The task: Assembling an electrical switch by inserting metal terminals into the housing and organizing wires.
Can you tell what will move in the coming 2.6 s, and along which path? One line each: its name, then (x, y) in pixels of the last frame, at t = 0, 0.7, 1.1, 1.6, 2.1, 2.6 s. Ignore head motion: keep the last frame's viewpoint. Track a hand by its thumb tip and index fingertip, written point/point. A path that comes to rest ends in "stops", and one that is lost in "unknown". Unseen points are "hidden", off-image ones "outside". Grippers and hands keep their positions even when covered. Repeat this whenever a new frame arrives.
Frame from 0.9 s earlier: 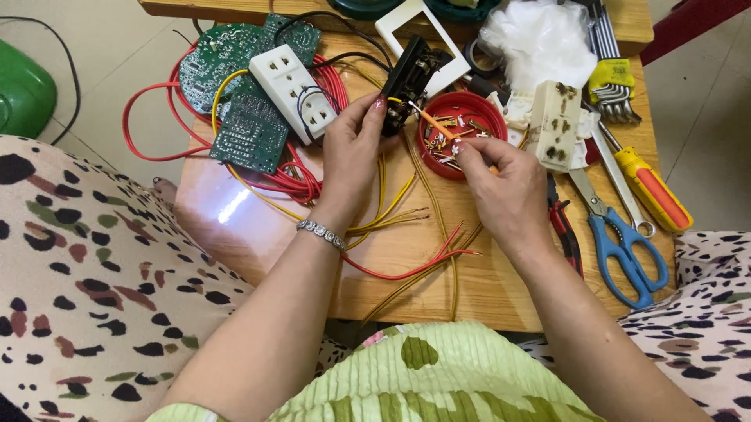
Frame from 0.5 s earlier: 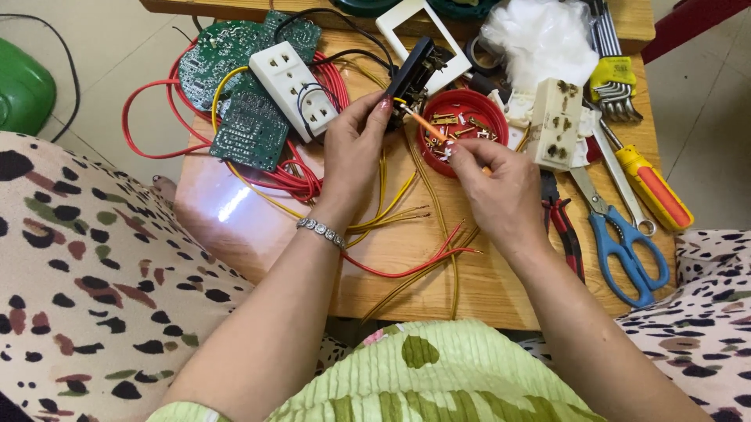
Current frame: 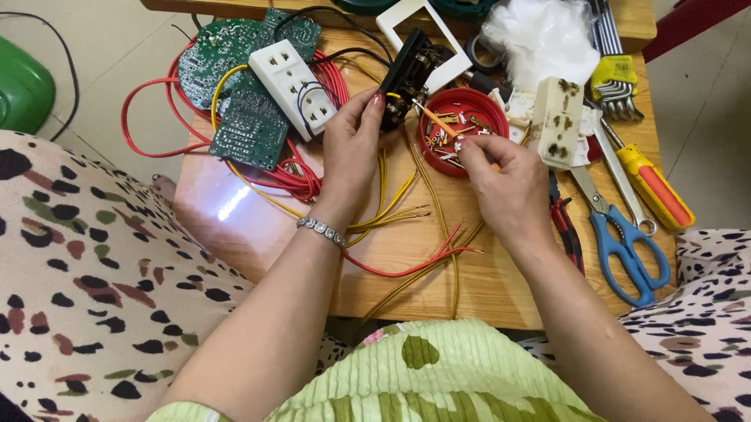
left hand: (376, 97)/(384, 86) (377, 99)/(390, 90) (380, 101)/(394, 89) (371, 97)/(392, 95) (373, 98)/(394, 98) (386, 102)/(398, 91)
right hand: (465, 149)/(456, 145) (460, 142)/(455, 179) (461, 148)/(460, 181) (459, 147)/(475, 172) (460, 146)/(478, 171) (464, 140)/(469, 170)

